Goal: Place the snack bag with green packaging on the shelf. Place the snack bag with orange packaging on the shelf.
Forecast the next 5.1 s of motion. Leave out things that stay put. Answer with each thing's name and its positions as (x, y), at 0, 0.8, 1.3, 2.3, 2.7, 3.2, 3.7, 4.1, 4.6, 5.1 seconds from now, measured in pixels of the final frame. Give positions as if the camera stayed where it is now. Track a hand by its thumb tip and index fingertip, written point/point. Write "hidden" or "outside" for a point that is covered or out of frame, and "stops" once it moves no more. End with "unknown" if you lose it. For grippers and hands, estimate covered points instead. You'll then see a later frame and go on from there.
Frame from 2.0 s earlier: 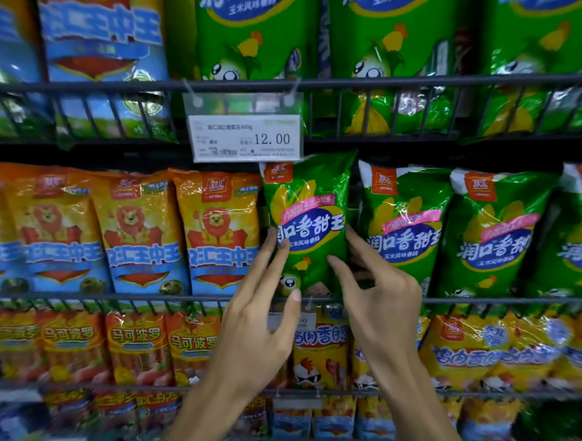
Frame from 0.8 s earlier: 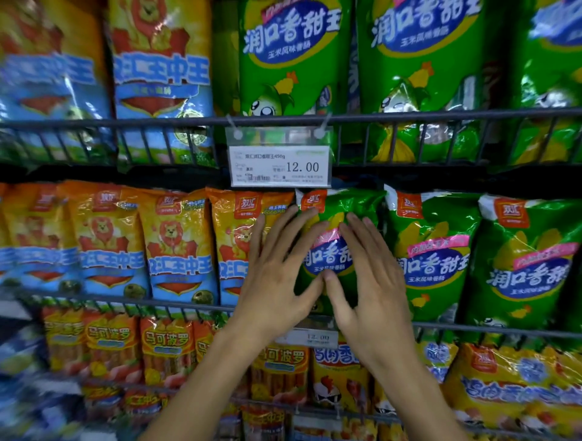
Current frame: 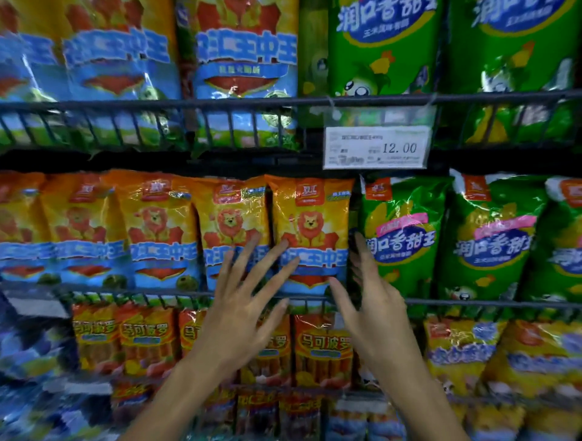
left hand: (289, 294)/(293, 253) (286, 301)/(293, 256) (220, 284)/(223, 242) (216, 269)/(218, 224) (223, 251)/(224, 207) (213, 268)/(216, 226) (158, 279)/(158, 235) (139, 281)/(143, 239) (140, 282)/(144, 239) (143, 249)/(146, 207)
right hand: (328, 284)/(356, 229) (327, 268)/(355, 230) (240, 279)/(272, 228) (245, 265)/(256, 231) (242, 226)/(250, 193) (244, 270)/(259, 230) (171, 288)/(188, 233) (167, 266)/(206, 234) (178, 269)/(207, 241) (150, 243)/(168, 197)

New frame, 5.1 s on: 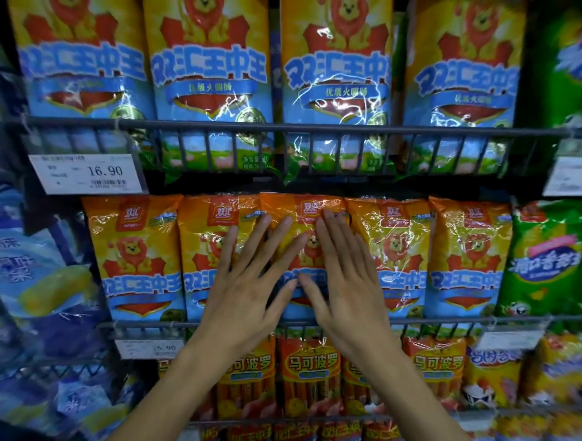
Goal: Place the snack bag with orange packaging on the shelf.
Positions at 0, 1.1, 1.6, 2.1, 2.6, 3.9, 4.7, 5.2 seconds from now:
orange and blue lion sausage bag: (218, 257) (226, 260) (230, 260) (215, 263) (228, 258) (233, 255) stops
left hand: (295, 277)/(298, 231) (189, 323)/(189, 274) (192, 323)/(196, 276) (171, 283)/(161, 234) (178, 258)/(172, 211) (202, 432)/(206, 389) (227, 432)/(226, 383) (181, 421)/(172, 381)
right hand: (302, 270)/(325, 221) (233, 283)/(265, 267) (244, 283)/(264, 261) (193, 276)/(201, 232) (196, 270)/(205, 222) (244, 415)/(266, 376) (273, 390)/(280, 375) (212, 423)/(223, 389)

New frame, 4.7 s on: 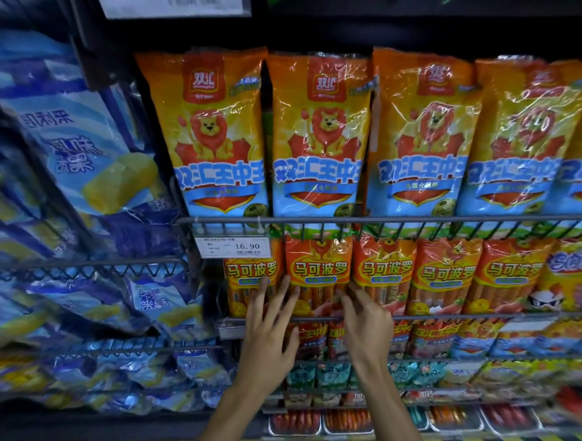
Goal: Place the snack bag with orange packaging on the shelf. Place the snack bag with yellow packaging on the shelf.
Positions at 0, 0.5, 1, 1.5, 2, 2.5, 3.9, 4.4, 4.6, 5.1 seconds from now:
left hand: (299, 326)/(296, 286) (256, 316)/(242, 283) (244, 321)/(240, 282) (256, 324)/(257, 292) (373, 297)/(377, 259) (409, 293)/(413, 256) (451, 302)/(465, 267) (535, 321)/(528, 286) (567, 319)/(574, 282) outside
right hand: (341, 292)/(345, 280) (291, 317)/(298, 289) (270, 299)/(277, 277) (323, 308)/(327, 286) (397, 305)/(415, 283) (432, 280)/(447, 246) (505, 313)/(512, 280) outside outside outside

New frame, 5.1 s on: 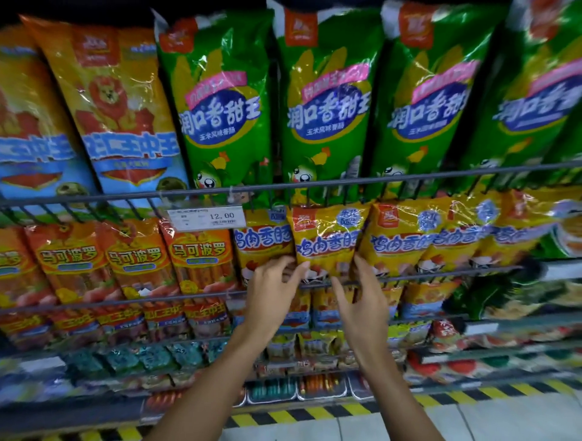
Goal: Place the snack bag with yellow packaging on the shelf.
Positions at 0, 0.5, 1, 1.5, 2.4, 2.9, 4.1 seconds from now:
left hand: (308, 261)/(297, 261) (308, 262)/(301, 262) (305, 250)/(301, 216) (312, 243)/(299, 205) (261, 283)/(256, 247) (250, 278)/(255, 247) (408, 250)/(409, 211)
right hand: (335, 277)/(356, 253) (352, 273)/(361, 260) (326, 248)/(344, 214) (324, 234)/(342, 206) (261, 288)/(290, 247) (261, 293)/(288, 251) (417, 245)/(431, 212)

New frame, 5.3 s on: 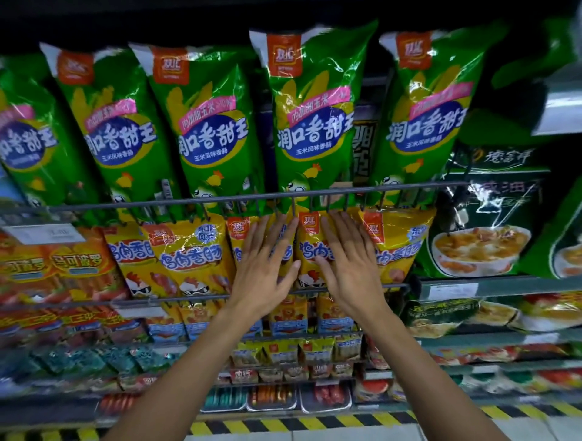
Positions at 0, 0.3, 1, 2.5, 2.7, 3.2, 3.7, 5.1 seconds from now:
yellow chicken sausage bag: (397, 247) (397, 247) (385, 246) (389, 246) stops
small orange and blue snack bag: (335, 314) (335, 314) (335, 314) (335, 314) (335, 314) (327, 313) (333, 312) (357, 311)
left hand: (300, 257)/(291, 216) (304, 257)/(298, 218) (370, 264)/(382, 228) (358, 260)/(379, 226) (362, 262)/(382, 227) (333, 332)/(315, 303) (341, 324)/(322, 304) (283, 332)/(260, 315)
right hand: (318, 251)/(330, 216) (341, 258)/(342, 231) (415, 223)/(412, 224) (405, 252)/(406, 250) (404, 255)/(407, 249) (360, 319)/(362, 308) (363, 310)/(362, 303) (308, 327)/(316, 319)

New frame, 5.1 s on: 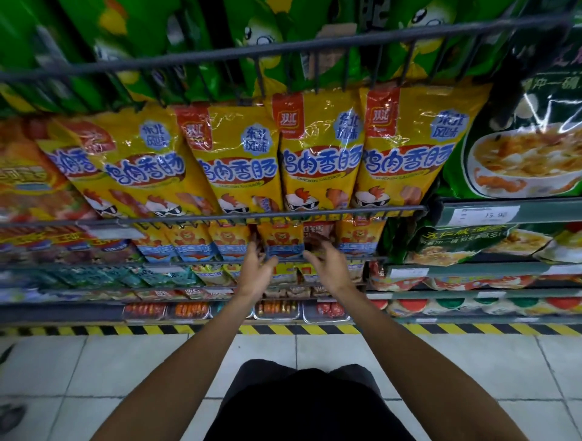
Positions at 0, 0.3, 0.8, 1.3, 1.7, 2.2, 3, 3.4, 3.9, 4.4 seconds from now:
small orange and blue snack bag: (282, 240) (281, 239) (303, 238) stops
small orange and blue snack bag: (231, 242) (231, 242) (231, 242) (231, 242) (231, 242) (228, 241) (250, 239) stops
left hand: (276, 256)/(253, 239) (279, 250)/(263, 233) (299, 254)/(278, 234) (301, 253)/(281, 235) (276, 267)/(267, 245) (226, 260)/(209, 241) (237, 245)/(233, 246) (241, 245)/(234, 255) (239, 247)/(236, 247) (284, 263)/(278, 234)
right hand: (304, 251)/(313, 244) (300, 243)/(302, 251) (315, 258)/(321, 252) (323, 246)/(323, 252) (328, 263)/(332, 251) (252, 258)/(265, 246) (266, 255)/(274, 251) (272, 249)/(276, 255) (269, 250)/(276, 249) (323, 247)/(325, 247)

